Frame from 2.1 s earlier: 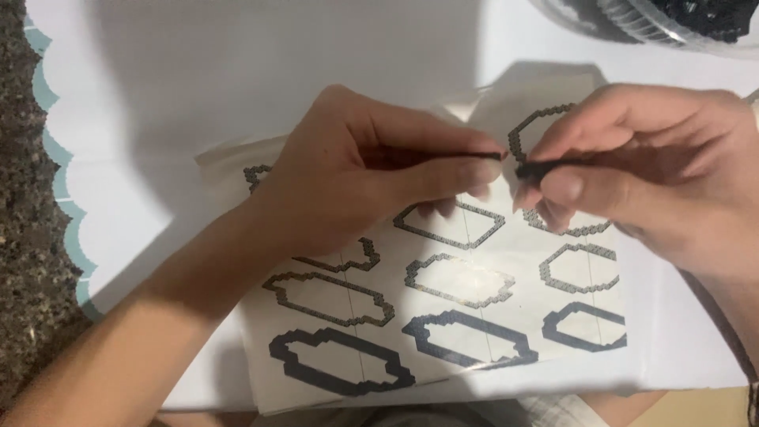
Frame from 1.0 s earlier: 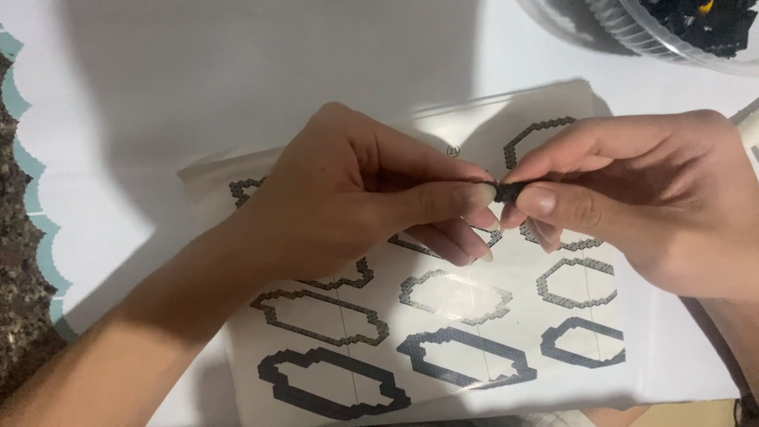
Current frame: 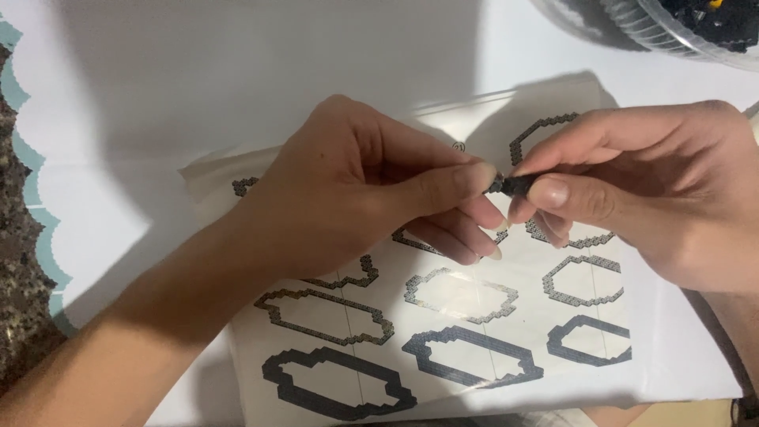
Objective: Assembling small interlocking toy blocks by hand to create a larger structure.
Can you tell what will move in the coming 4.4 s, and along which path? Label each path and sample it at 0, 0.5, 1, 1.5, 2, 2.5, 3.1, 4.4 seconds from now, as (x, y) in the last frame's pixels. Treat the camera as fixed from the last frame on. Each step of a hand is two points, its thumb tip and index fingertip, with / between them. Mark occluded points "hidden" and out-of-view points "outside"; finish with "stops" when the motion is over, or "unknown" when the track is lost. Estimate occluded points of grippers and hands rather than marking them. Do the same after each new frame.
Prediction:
long black block strip: (489, 183) (488, 189) (485, 190) (485, 194) (494, 187) (504, 228) (444, 248) (473, 218)
short angled black block strip: (522, 184) (519, 190) (517, 186) (515, 184) (534, 178) (544, 176) (486, 186) hidden
left hand: (487, 181)/(508, 197) (487, 186)/(502, 207) (486, 190)/(503, 206) (486, 199)/(495, 207) (488, 186)/(500, 204) (511, 239)/(521, 226) (499, 209)/(475, 212) (498, 257)/(514, 224)
right hand: (540, 198)/(515, 180) (534, 201)/(511, 186) (521, 199)/(501, 184) (512, 203)/(500, 184) (527, 212)/(515, 163) (550, 193)/(540, 154) (477, 214)/(512, 176) (555, 283)/(558, 258)

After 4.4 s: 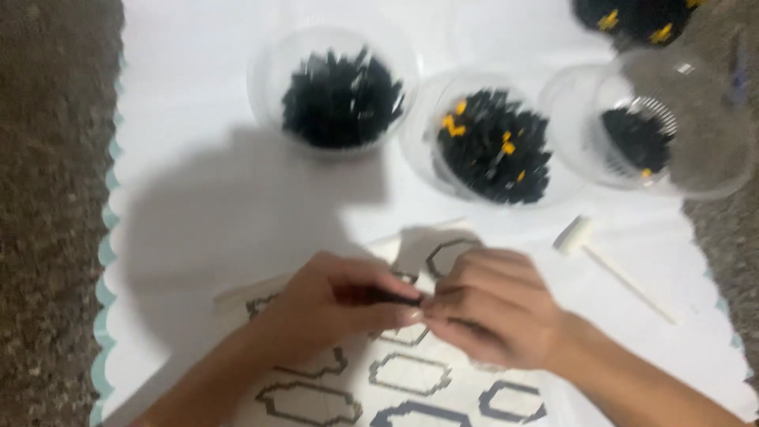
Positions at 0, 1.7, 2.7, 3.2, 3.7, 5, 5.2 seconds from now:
long black block strip: (389, 297) (367, 276) (370, 277) (372, 280) (372, 281) stops
left hand: (411, 321)/(421, 300) (398, 287)/(405, 299) (395, 294)/(411, 282) (396, 292)/(412, 292) (397, 292)/(410, 296) (396, 291)/(410, 306) (397, 290)/(412, 305)
right hand: (423, 322)/(428, 311) (573, 246)/(560, 230) (441, 291)/(433, 270) (422, 303)/(427, 279) (425, 294)/(428, 276) (443, 296)/(431, 280) (443, 296)/(431, 280)

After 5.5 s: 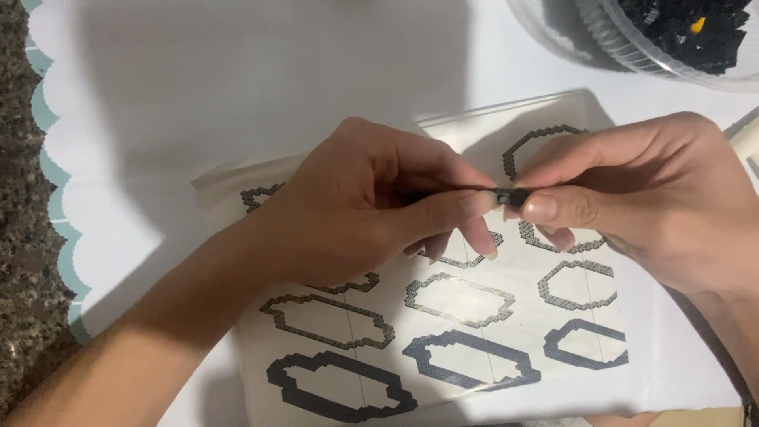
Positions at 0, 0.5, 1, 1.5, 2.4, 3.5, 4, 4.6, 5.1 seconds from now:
long black block strip: (436, 192) (445, 194) (453, 196) (457, 200) (454, 209) (453, 209) (448, 222) (458, 241) (442, 234)
small black block: (517, 197) (516, 196) (515, 192) (520, 194) (516, 201) (515, 220) hidden hidden hidden
left hand: (487, 206)/(494, 244) (489, 208)/(494, 243) (490, 207)/(510, 209) (492, 215)/(508, 195) (491, 217)/(508, 199) (507, 248)/(514, 214) (508, 269)/(521, 242) (506, 290)/(519, 249) (501, 275)/(493, 260)
right hand: (533, 213)/(515, 188) (528, 211)/(512, 189) (527, 210)/(516, 184) (528, 210)/(513, 194) (521, 222)/(511, 202) (493, 244)/(512, 203) (496, 262)/(522, 232) (558, 310)/(538, 272) outside

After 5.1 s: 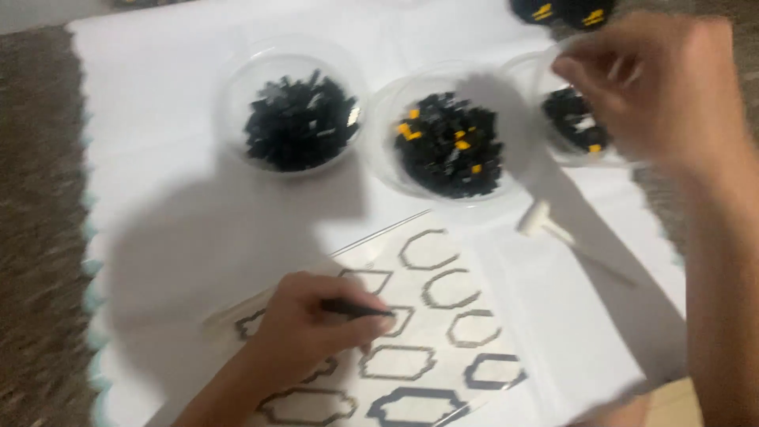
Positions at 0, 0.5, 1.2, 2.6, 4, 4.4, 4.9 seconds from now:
long black block strip: (353, 308) (358, 312) (356, 310) (349, 310) (344, 282) (346, 286) (327, 271)
small black block: hidden hidden hidden hidden hidden (374, 283) (361, 264)
small yellow block: hidden hidden hidden hidden (410, 280) (420, 287) (401, 309)
left hand: (390, 323)/(386, 316) (390, 330)/(386, 323) (391, 327)/(385, 321) (378, 327)/(377, 316) (370, 287)/(380, 283) (368, 293)/(383, 285) (343, 264)/(368, 273)
right hand: (560, 66)/(566, 64) (610, 156)/(593, 157) (624, 142)/(622, 133) (569, 137)/(568, 135) (406, 298)/(414, 299) (421, 303)/(404, 265) (398, 307)/(388, 299)

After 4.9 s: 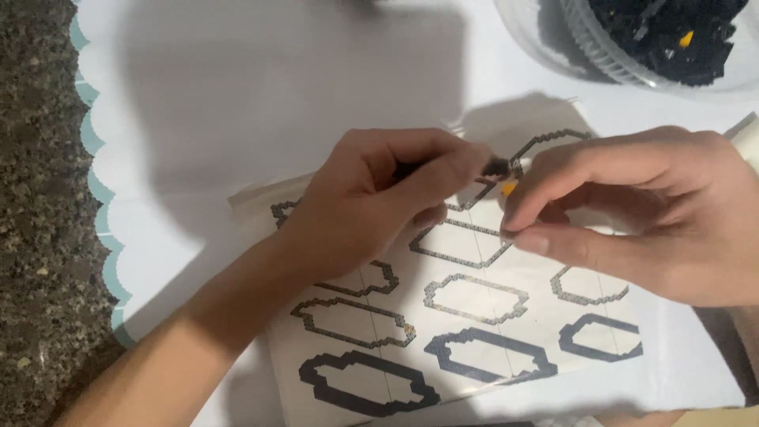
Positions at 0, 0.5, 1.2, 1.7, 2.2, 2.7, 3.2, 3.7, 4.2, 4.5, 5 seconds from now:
small black block: (496, 167) (492, 160) (485, 155) (494, 153) (504, 167) (500, 168) (502, 170) (493, 163) (496, 168) stops
small yellow block: (521, 247) (487, 277) (542, 178) (529, 158) (519, 161) (515, 169) (518, 165) (517, 161) stops
left hand: (469, 161)/(497, 184) (468, 152)/(490, 178) (461, 149)/(506, 153) (465, 159)/(499, 165) (479, 172)/(509, 180) (466, 172)/(513, 174) (472, 174)/(518, 170) (468, 168)/(495, 166) (473, 171)/(497, 174) (472, 174)/(499, 171) (472, 176)/(496, 166)
right hand: (528, 246)/(514, 230) (466, 316)/(476, 291) (536, 213)/(530, 174) (545, 170)/(527, 152) (523, 175)/(533, 151) (523, 179)/(519, 146) (513, 171)/(533, 170) (532, 172)/(518, 156) (529, 175)/(517, 155) (532, 172)/(518, 156) (526, 174)/(516, 160)

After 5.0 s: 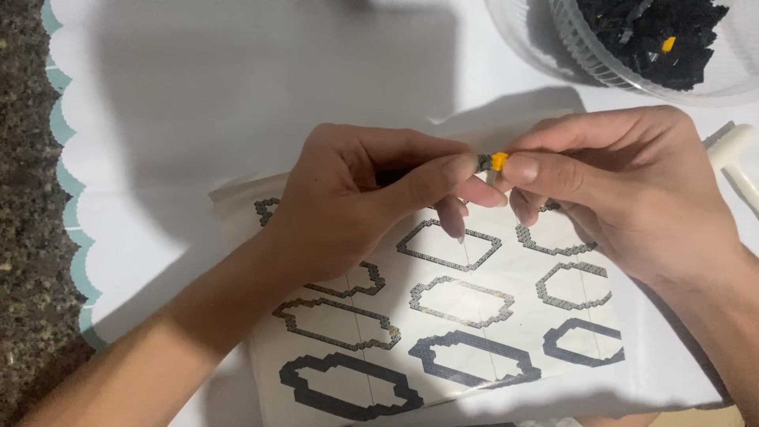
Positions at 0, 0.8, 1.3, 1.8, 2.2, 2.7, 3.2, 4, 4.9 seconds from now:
left hand: (458, 171)/(483, 161) (461, 172)/(489, 166) (460, 172)/(487, 162) (459, 173)/(487, 158) (461, 172)/(485, 163) (458, 173)/(487, 163) (462, 172)/(487, 167) (463, 169)/(490, 172) (469, 182)/(479, 167)
right hand: (513, 172)/(503, 157) (516, 173)/(507, 155) (511, 176)/(506, 157) (515, 176)/(508, 161) (515, 175)/(510, 159) (518, 176)/(510, 161) (515, 175)/(507, 160) (500, 177)/(494, 161) (493, 180)/(491, 163)

